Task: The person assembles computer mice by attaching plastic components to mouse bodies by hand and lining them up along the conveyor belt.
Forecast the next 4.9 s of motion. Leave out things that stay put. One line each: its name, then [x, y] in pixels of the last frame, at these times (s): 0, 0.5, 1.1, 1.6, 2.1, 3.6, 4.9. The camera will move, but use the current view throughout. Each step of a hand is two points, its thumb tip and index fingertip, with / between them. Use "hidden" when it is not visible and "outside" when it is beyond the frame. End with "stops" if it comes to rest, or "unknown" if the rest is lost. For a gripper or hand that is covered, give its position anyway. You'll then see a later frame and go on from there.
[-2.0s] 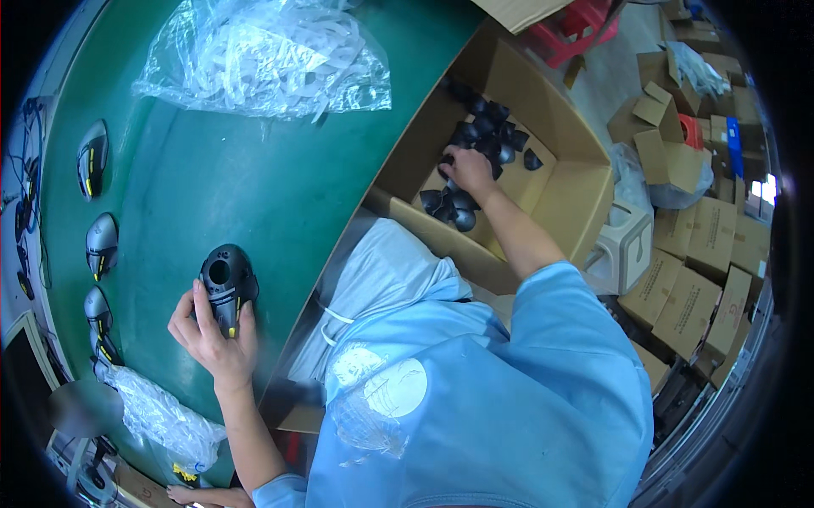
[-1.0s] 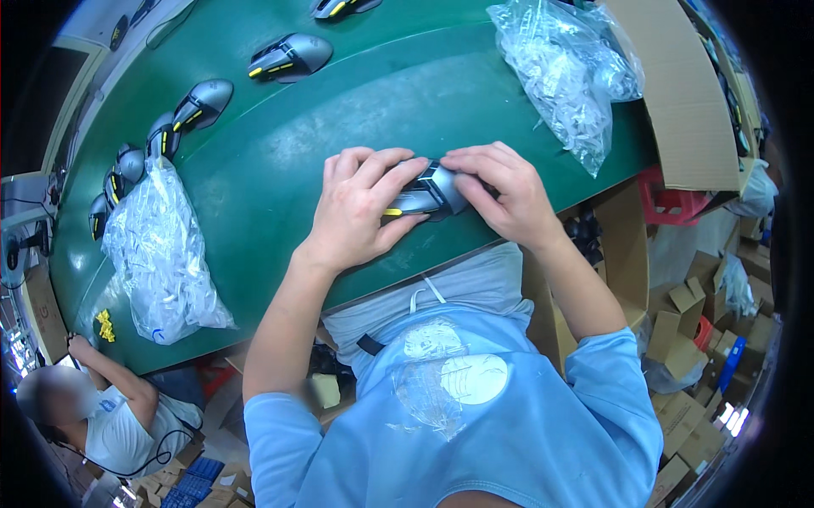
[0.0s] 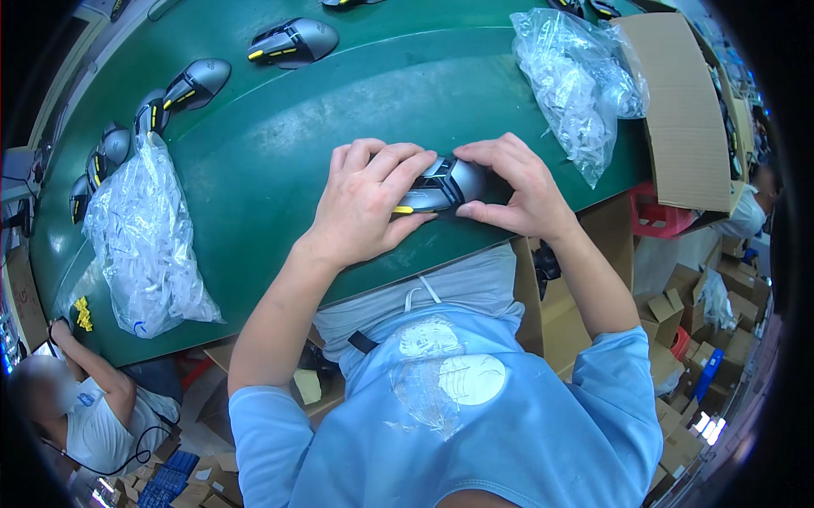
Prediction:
black and grey mouse body with yellow buttons: [426, 190] [425, 191] [422, 189] [426, 187] [427, 185] outside outside
black and grey mouse body with yellow buttons: hidden hidden hidden hidden hidden outside [433, 173]
right hand: [465, 210]/[461, 154] [475, 203]/[466, 168] [471, 202]/[464, 171] [450, 181]/[489, 185] [459, 177]/[495, 165] [551, 122]/[562, 113] [457, 204]/[451, 174]

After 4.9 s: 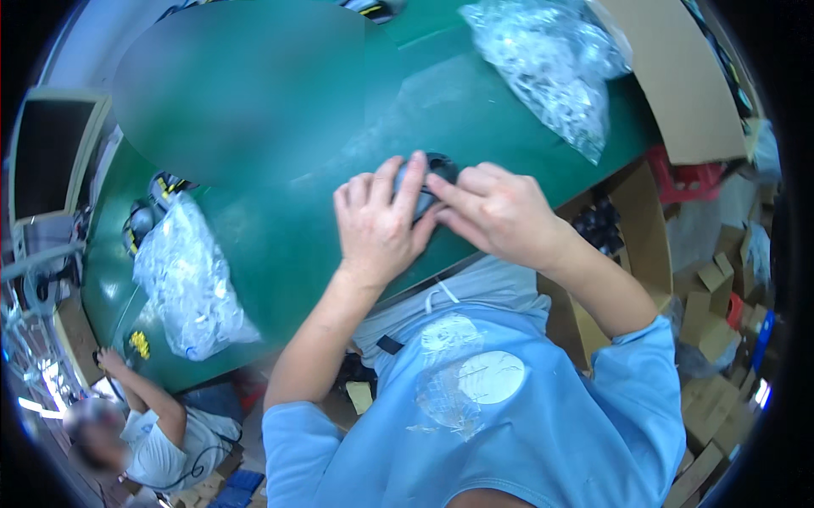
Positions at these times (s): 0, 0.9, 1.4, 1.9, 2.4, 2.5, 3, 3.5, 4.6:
black and grey mouse body with yellow buttons: [421, 185] [383, 197] [392, 200] [415, 199] [420, 200] [420, 202] [426, 201] [431, 201] [434, 189]
grey curved mouse cover: hidden hidden [582, 221] [531, 197] [446, 185] [448, 187] [458, 187] [462, 186] [467, 178]
left hand: [428, 205]/[417, 155] [393, 206]/[379, 159] [401, 209]/[388, 160] [421, 217]/[409, 164] [429, 220]/[416, 166] [429, 223]/[417, 168] [433, 222]/[420, 167] [436, 220]/[422, 167] [455, 212]/[434, 168]
right hand: [446, 211]/[433, 183] [567, 224]/[575, 220] [572, 218]/[582, 215] [564, 190]/[551, 160] [453, 200]/[433, 165] [453, 204]/[431, 163] [464, 208]/[440, 163] [463, 214]/[436, 163] [437, 186]/[477, 186]

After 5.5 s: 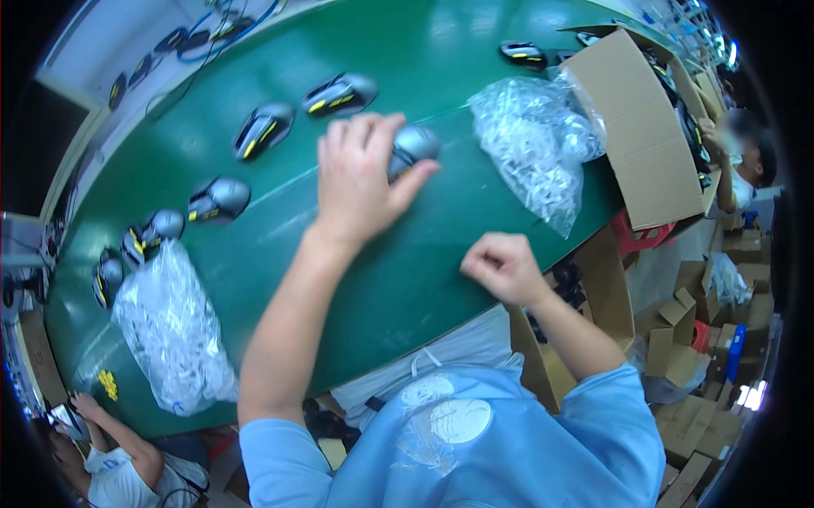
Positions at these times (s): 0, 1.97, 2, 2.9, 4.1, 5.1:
black and grey mouse body with yellow buttons: [398, 151] [405, 67] stops
grey curved mouse cover: [421, 144] [423, 60] stops
black and grey mouse body with yellow buttons: hidden [409, 265] [410, 263] [412, 258] [412, 264] [388, 270]
small translucent plastic piece: hidden [502, 177] [504, 176] [493, 218] [425, 266] hidden
left hand: [428, 166]/[399, 120] [390, 283]/[393, 233] [392, 284]/[395, 236] [399, 280]/[397, 226] [415, 283]/[422, 233] [383, 280]/[388, 233]
right hand: [463, 263]/[469, 264] [497, 182]/[506, 178] [498, 179]/[506, 176] [500, 212]/[503, 204] [434, 294]/[432, 265] [520, 293]/[525, 285]

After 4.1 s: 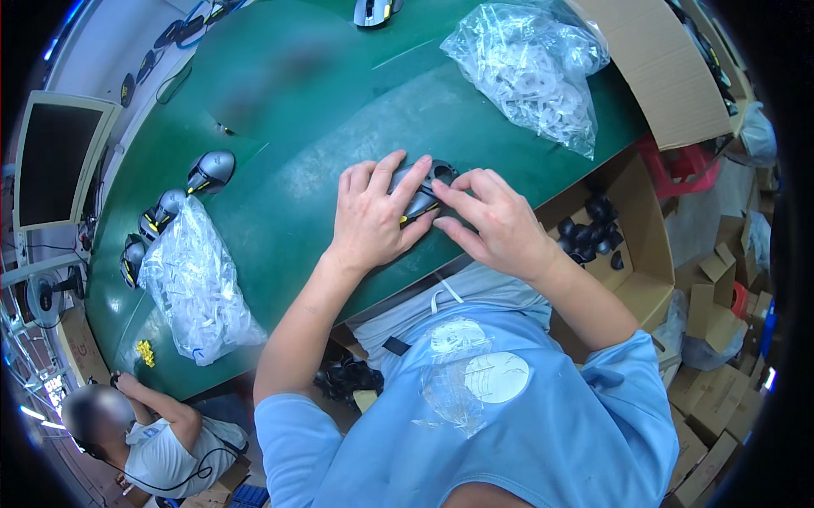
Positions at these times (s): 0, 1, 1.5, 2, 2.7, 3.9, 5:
black and grey mouse body with yellow buttons: [421, 190] [401, 197] [423, 194] [412, 195] [411, 197] [418, 187] [415, 188]
grey curved mouse cover: hidden [562, 232] [553, 195] [451, 182] [460, 182] [473, 170] [473, 187]
left hand: [427, 212]/[426, 157] [394, 211]/[391, 160] [424, 217]/[406, 161] [432, 212]/[412, 159] [437, 217]/[419, 157] [454, 198]/[438, 156] [458, 209]/[447, 163]
right hand: [443, 219]/[438, 187] [554, 233]/[559, 225] [572, 200]/[570, 180] [455, 200]/[440, 162] [460, 200]/[439, 161] [449, 176]/[474, 160] [455, 183]/[475, 193]

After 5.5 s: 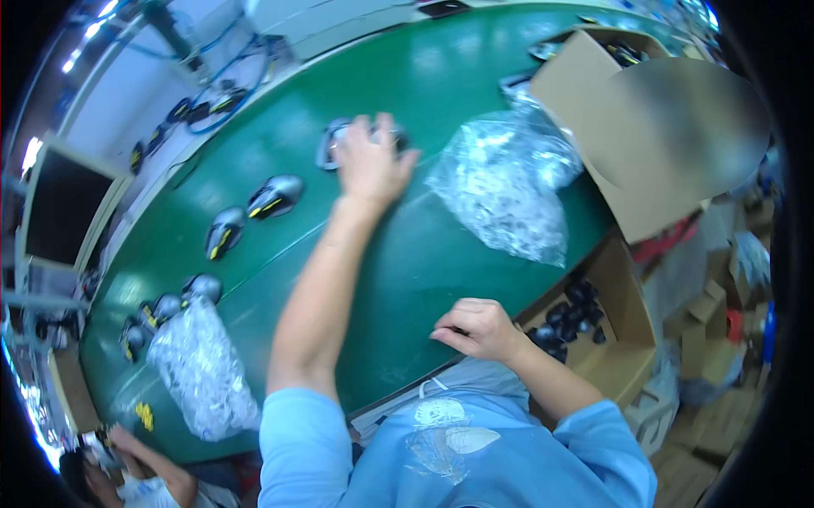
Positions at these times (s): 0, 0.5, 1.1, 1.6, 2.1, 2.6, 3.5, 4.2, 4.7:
grey curved mouse cover: [419, 214] [379, 129] stops
left hand: [411, 150]/[385, 117] [458, 253]/[443, 216] [464, 229]/[447, 198] [458, 230]/[442, 208] [457, 227]/[446, 209] [420, 249]/[414, 223] [414, 247]/[408, 219] [415, 241]/[409, 220] [415, 239]/[411, 218]
right hand: [434, 335]/[443, 330] [448, 335]/[456, 329] [447, 254]/[451, 263] [431, 139]/[425, 152] [419, 151]/[413, 157] [356, 189]/[367, 200] [347, 188]/[361, 197] [349, 186]/[361, 195] [374, 159]/[367, 175]

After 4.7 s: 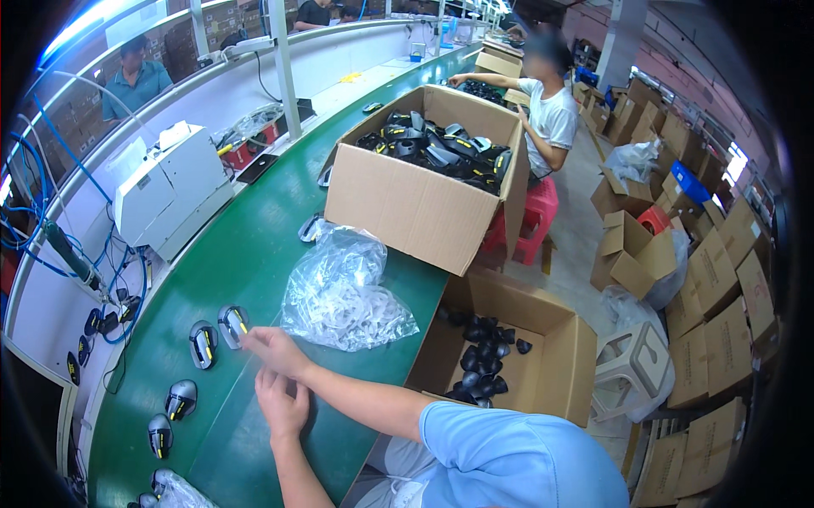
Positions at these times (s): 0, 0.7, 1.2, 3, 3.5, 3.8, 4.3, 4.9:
left hand: [301, 379]/[289, 365] [309, 376]/[298, 366] [310, 377]/[295, 360] outside unknown
right hand: [239, 335]/[242, 348] [242, 340]/[246, 348] [243, 343]/[251, 355] [240, 335]/[248, 347] [235, 352]/[245, 356] [235, 347]/[245, 352] [233, 357]/[241, 359] [239, 353]/[248, 354]

